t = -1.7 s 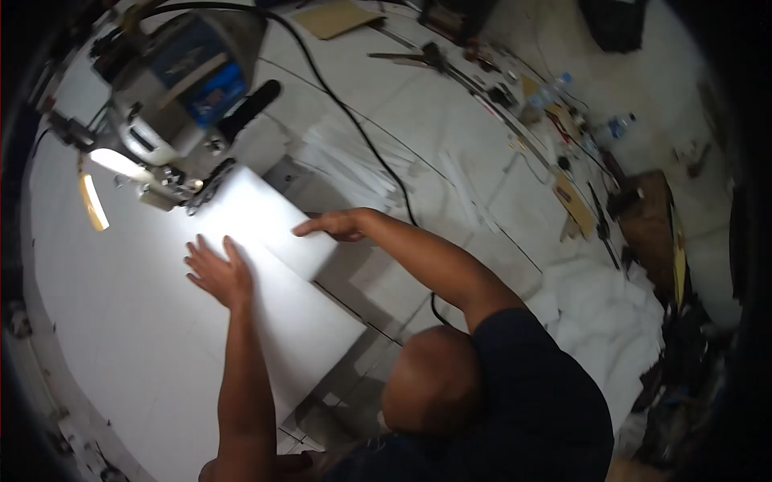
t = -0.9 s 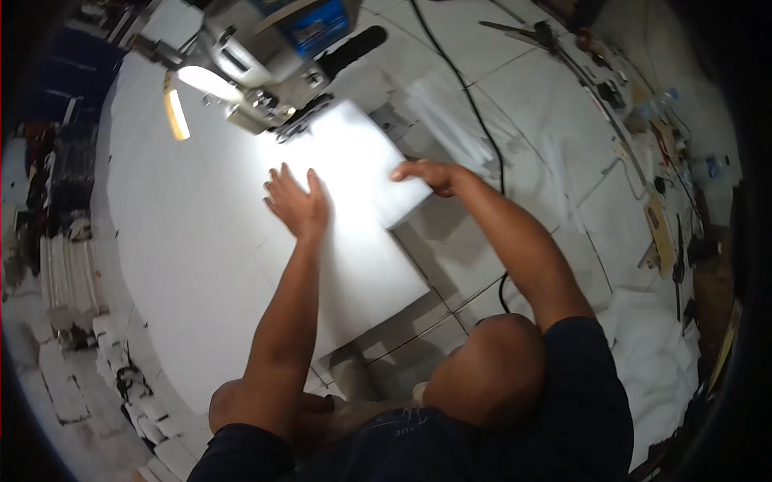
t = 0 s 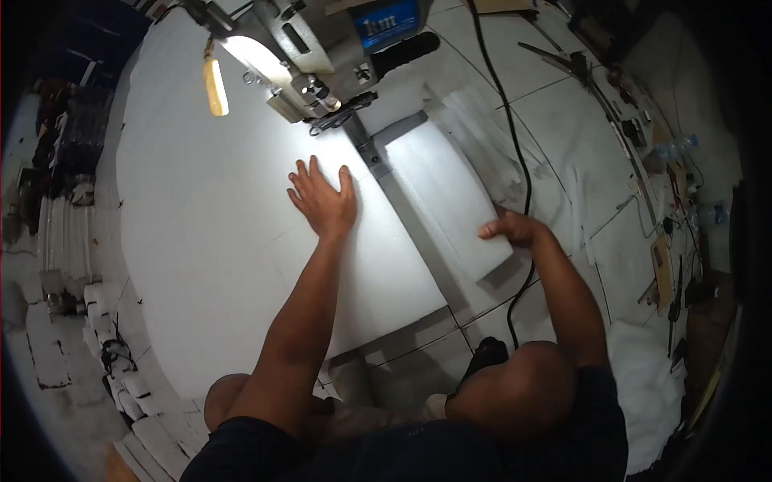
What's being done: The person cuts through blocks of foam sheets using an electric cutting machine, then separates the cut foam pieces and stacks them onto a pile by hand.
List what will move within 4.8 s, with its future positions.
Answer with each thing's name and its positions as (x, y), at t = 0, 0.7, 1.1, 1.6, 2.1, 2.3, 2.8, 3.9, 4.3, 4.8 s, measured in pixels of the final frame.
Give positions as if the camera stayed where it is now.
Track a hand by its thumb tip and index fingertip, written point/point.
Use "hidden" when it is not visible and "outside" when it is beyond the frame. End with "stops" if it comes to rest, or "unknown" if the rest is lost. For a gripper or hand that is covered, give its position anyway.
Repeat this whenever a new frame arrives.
narrow white foam offcut: (444, 199) hidden (621, 468) hidden hidden hidden hidden hidden hidden hidden
bunch of thin white foam strips: (485, 142) (485, 142) (485, 142) (485, 142) (485, 142) (477, 132) (489, 135) (572, 157) stops
left hand: (343, 171)/(310, 159) (318, 161)/(300, 152) (298, 156)/(292, 151) (234, 152)/(226, 147) (257, 235)/(233, 221) stops

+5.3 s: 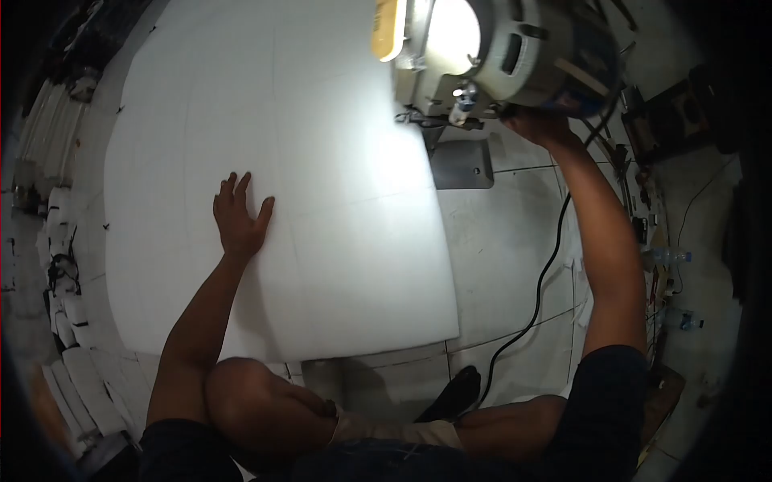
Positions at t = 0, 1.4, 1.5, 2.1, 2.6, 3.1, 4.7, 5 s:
electric cutting machine: (497, 58) (552, 113) (547, 114) (543, 122) (524, 128) (535, 125) (482, 115) (498, 100)
left hand: (269, 198)/(246, 173) (298, 259)/(285, 207) (299, 257)/(286, 206) (298, 256)/(285, 206) (298, 254)/(286, 205) (298, 260)/(280, 205) unknown
right hand: (500, 108)/(506, 95) (540, 178)/(536, 155) (532, 173)/(529, 147) (525, 169)/(522, 139) (514, 169)/(509, 142) (526, 170)/(522, 141) (478, 176)/(476, 149) (482, 178)/(473, 145)

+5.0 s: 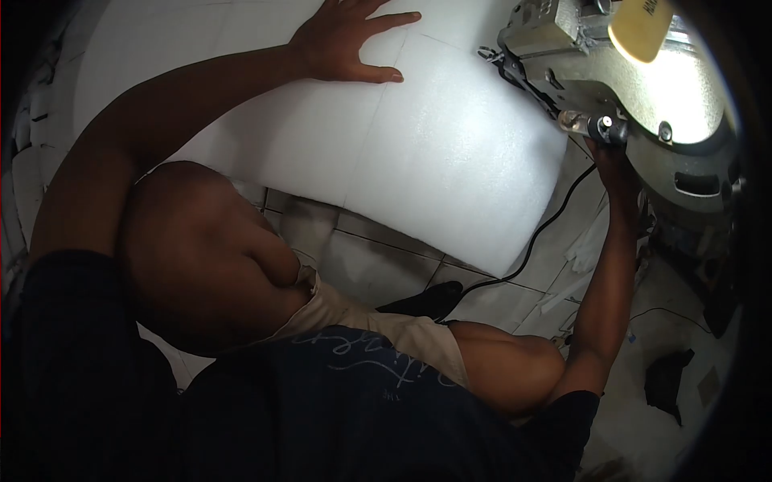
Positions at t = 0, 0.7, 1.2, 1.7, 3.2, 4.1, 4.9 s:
electric cutting machine: (645, 102) (659, 118) (668, 118) (664, 96) (674, 137) (674, 118) (697, 146)
right hand: (579, 133)/(597, 107) (595, 138)/(608, 117) (607, 144)/(625, 126) (615, 151)/(622, 137) (603, 152)/(604, 128) (616, 154)/(597, 123) (600, 188)/(621, 153)

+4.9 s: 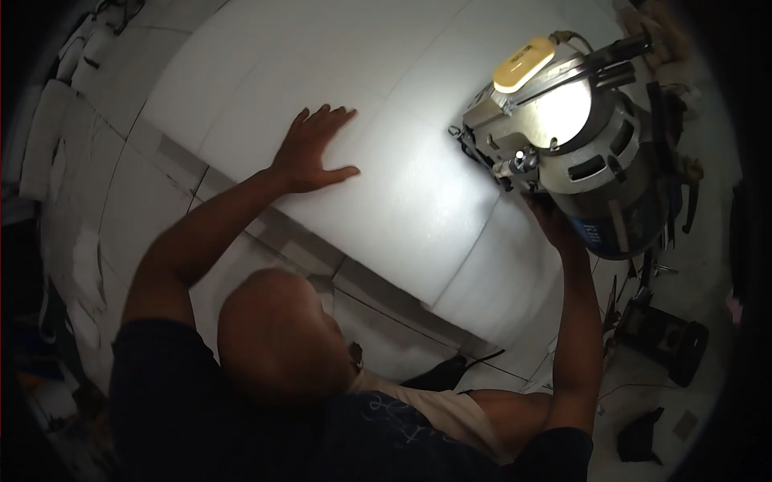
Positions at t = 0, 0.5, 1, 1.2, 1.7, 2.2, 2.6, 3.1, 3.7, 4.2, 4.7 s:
electric cutting machine: (573, 145) (569, 148) (567, 153) (575, 161) (570, 157) (567, 145) (570, 146) (572, 137) (568, 136) (554, 121) (559, 124)
left hand: (348, 162)/(349, 111) (210, 56)/(176, 58) (199, 63)/(168, 76) (200, 63)/(170, 76) (212, 59)/(186, 60) (381, 135)/(377, 82) (388, 149)/(382, 92) (404, 157)/(393, 99) unknown
right hand: (532, 203)/(535, 176) (527, 196)/(527, 173) (538, 185)/(531, 174) (551, 196)/(538, 179) (531, 204)/(522, 188) (523, 195)/(531, 170) (534, 202)/(526, 184) (541, 196)/(524, 180) (531, 197)/(521, 178) (530, 191)/(529, 172) (522, 190)/(524, 173)

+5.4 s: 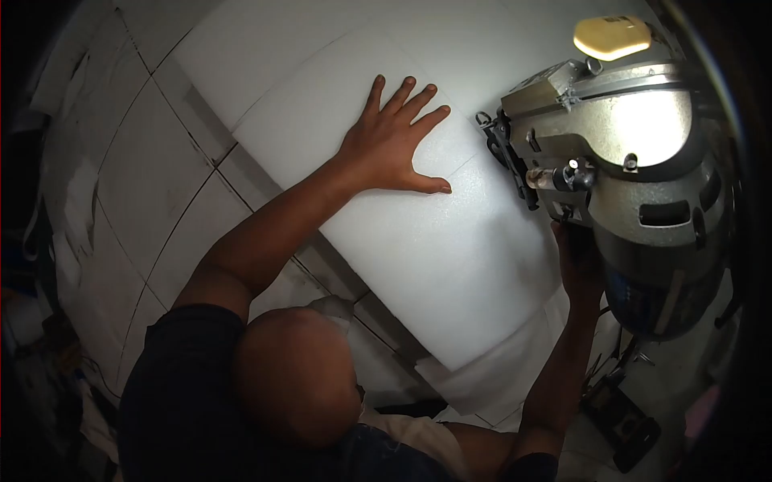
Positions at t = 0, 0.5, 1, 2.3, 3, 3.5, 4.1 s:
electric cutting machine: (633, 175) (636, 168) (618, 168) (604, 149) stops
black power cord: (468, 367) (468, 367) (468, 367) (559, 302) (607, 383) (507, 356) (507, 356)
square white foam block: (501, 368) (501, 368) (501, 368) (501, 368) (516, 375) (535, 370) (532, 365)
right hand: (552, 232)/(565, 218) (557, 229)/(583, 212) (550, 238)/(574, 207) (513, 412)/(512, 403) (548, 464)/(543, 460) (515, 431)/(518, 429) (516, 413)/(506, 396)

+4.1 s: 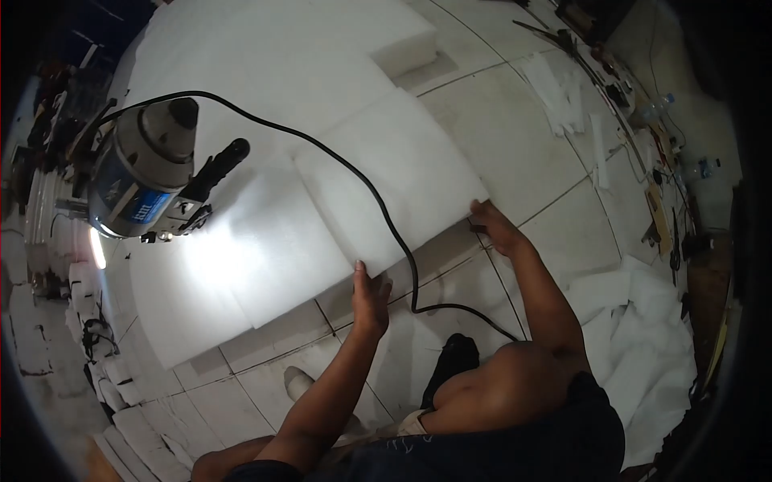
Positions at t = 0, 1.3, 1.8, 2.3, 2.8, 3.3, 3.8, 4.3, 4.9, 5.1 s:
square white foam block: (388, 183) (541, 182) (604, 167) (615, 191) (587, 213) stops
square white foam block: (283, 243) (283, 243) (283, 243) (283, 243) (283, 243) (276, 244) (318, 259) (664, 123) (638, 176) (636, 176)
left hand: (356, 265)/(367, 261) (370, 272)/(372, 269) (369, 292)/(364, 286) (369, 301)/(367, 297) (314, 339)/(331, 346) (248, 311)/(282, 313) (222, 342)/(249, 338) (210, 333)/(234, 328) (208, 331)/(242, 332) (204, 334)/(239, 339)
right hand: (477, 196)/(473, 193) (570, 230)/(558, 224) (632, 210)/(619, 212) (645, 231)/(638, 252) (371, 257)/(374, 214) (316, 254)/(331, 219) (379, 286)/(368, 215) (717, 226)/(706, 199) (692, 221)/(680, 215) (687, 216)/(675, 211)

